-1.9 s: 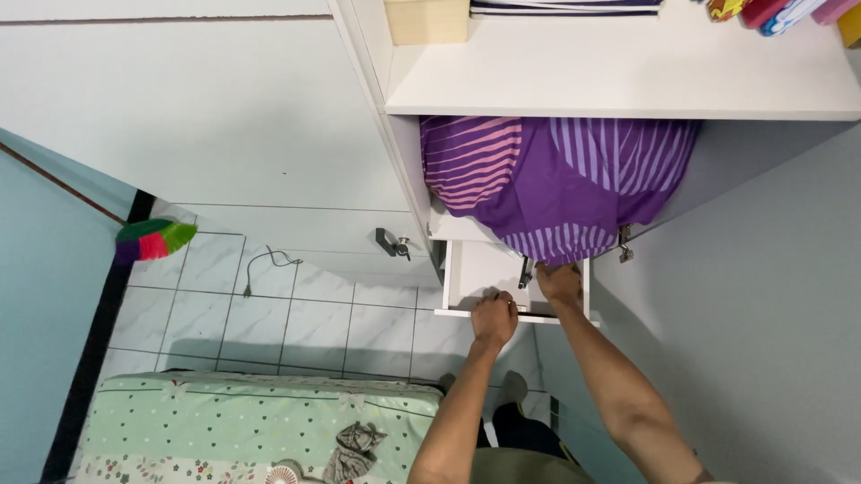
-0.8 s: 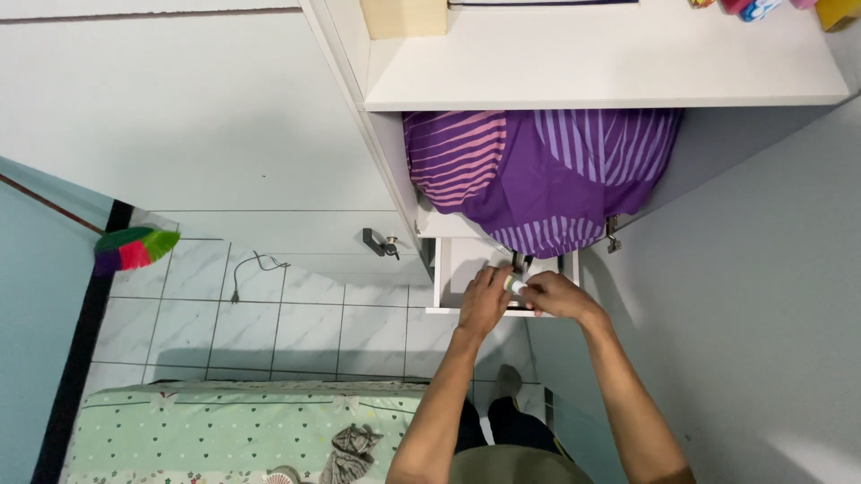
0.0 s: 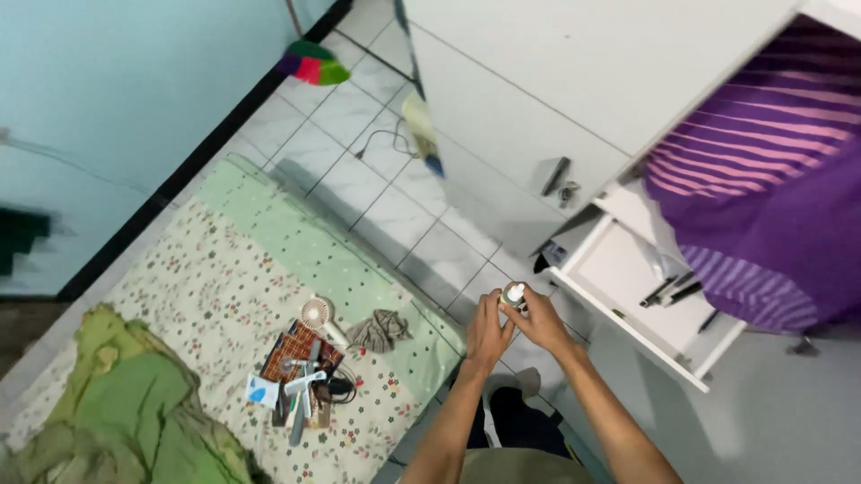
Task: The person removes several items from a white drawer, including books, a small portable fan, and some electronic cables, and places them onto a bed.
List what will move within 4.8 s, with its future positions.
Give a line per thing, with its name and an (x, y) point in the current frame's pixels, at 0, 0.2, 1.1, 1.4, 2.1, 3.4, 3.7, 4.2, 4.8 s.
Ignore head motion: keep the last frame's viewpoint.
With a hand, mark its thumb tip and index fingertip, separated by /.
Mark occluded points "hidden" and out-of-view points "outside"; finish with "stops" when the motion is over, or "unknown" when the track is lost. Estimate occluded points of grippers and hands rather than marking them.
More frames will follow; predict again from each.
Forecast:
small white-capped bottle: (513, 294) (455, 312) (330, 369) (335, 358) (337, 365) stops
bunch of black pens: (670, 289) (670, 289) (670, 289) (670, 289) (670, 289) (670, 289) (670, 289) (666, 302) (660, 317)
left hand: (514, 314)/(500, 294) (457, 333)/(440, 310) (333, 414)/(325, 417) (333, 413)/(331, 415) (320, 409)/(323, 406) (630, 318)/(628, 314) (627, 319)/(621, 316) (632, 321)/(626, 323) (634, 307)/(631, 314)
right hand: (500, 307)/(503, 291) (445, 322)/(449, 305) (327, 378)/(327, 363) (330, 362)/(333, 355) (322, 378)/(310, 364) (663, 337)/(670, 328) (654, 310)/(656, 316) (653, 301)/(651, 310) (656, 319)/(644, 333)

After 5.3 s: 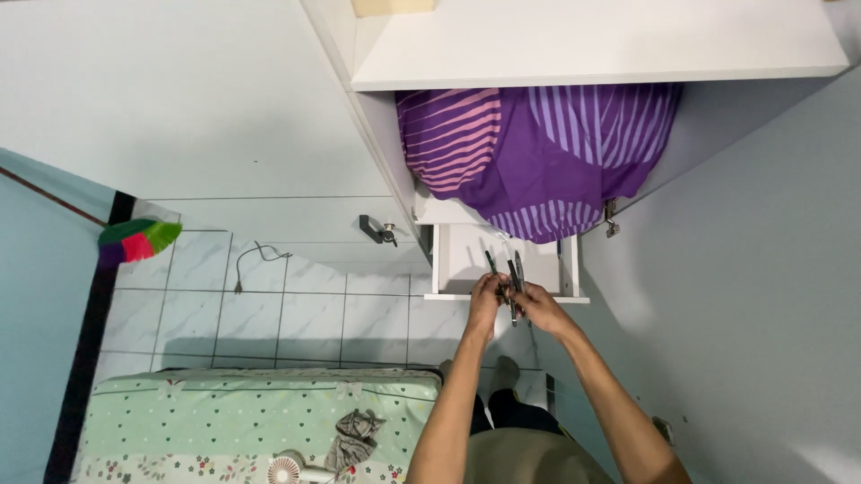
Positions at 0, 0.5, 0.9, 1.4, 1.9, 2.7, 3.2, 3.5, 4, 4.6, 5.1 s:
bunch of black pens: (509, 280) (450, 301) (345, 408) outside outside outside outside outside outside hidden hidden
left hand: (495, 276)/(507, 279) (442, 300)/(451, 302) (356, 407)/(365, 407) outside outside outside outside outside (350, 419)/(356, 413) (550, 284)/(553, 281) (522, 240)/(517, 232)
right hand: (513, 291)/(511, 302) (466, 316)/(466, 320) (364, 407)/(372, 417) outside outside outside outside outside (418, 360)/(415, 354) (584, 280)/(583, 270) (547, 238)/(548, 233)

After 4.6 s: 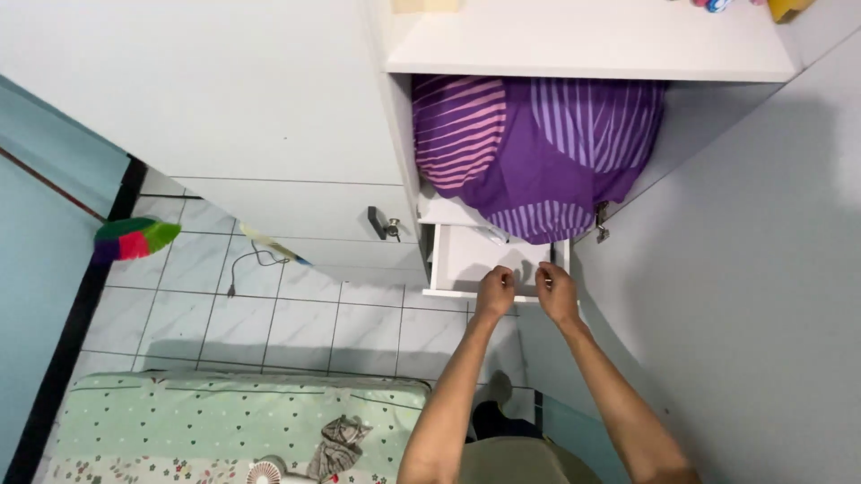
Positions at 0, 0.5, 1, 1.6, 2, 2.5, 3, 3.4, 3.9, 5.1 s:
white and blue packet: hidden hidden (480, 252) (458, 259) (455, 274) (472, 272) (474, 271) (469, 270) (460, 274) (468, 269)
bunch of blue and black pens: hidden hidden hidden hidden hidden (490, 251) (492, 254) (495, 258) (499, 262) (507, 265)
left hand: (510, 275)/(513, 274) (490, 239)/(486, 233) (469, 265)/(461, 266) (450, 271)/(444, 272) (446, 281)/(439, 282) (463, 277)/(455, 276) (465, 277)/(458, 275) (462, 277)/(453, 273) (452, 280)/(443, 277) (452, 285)/(452, 283)
right hand: (539, 271)/(539, 264) (511, 238)/(513, 235) (502, 252)/(508, 257) (480, 234)/(489, 246) (467, 236)/(473, 254) (505, 265)/(509, 268) (534, 264)/(545, 256) (534, 276)/(538, 281) (489, 288)/(516, 275) (511, 280)/(520, 283)

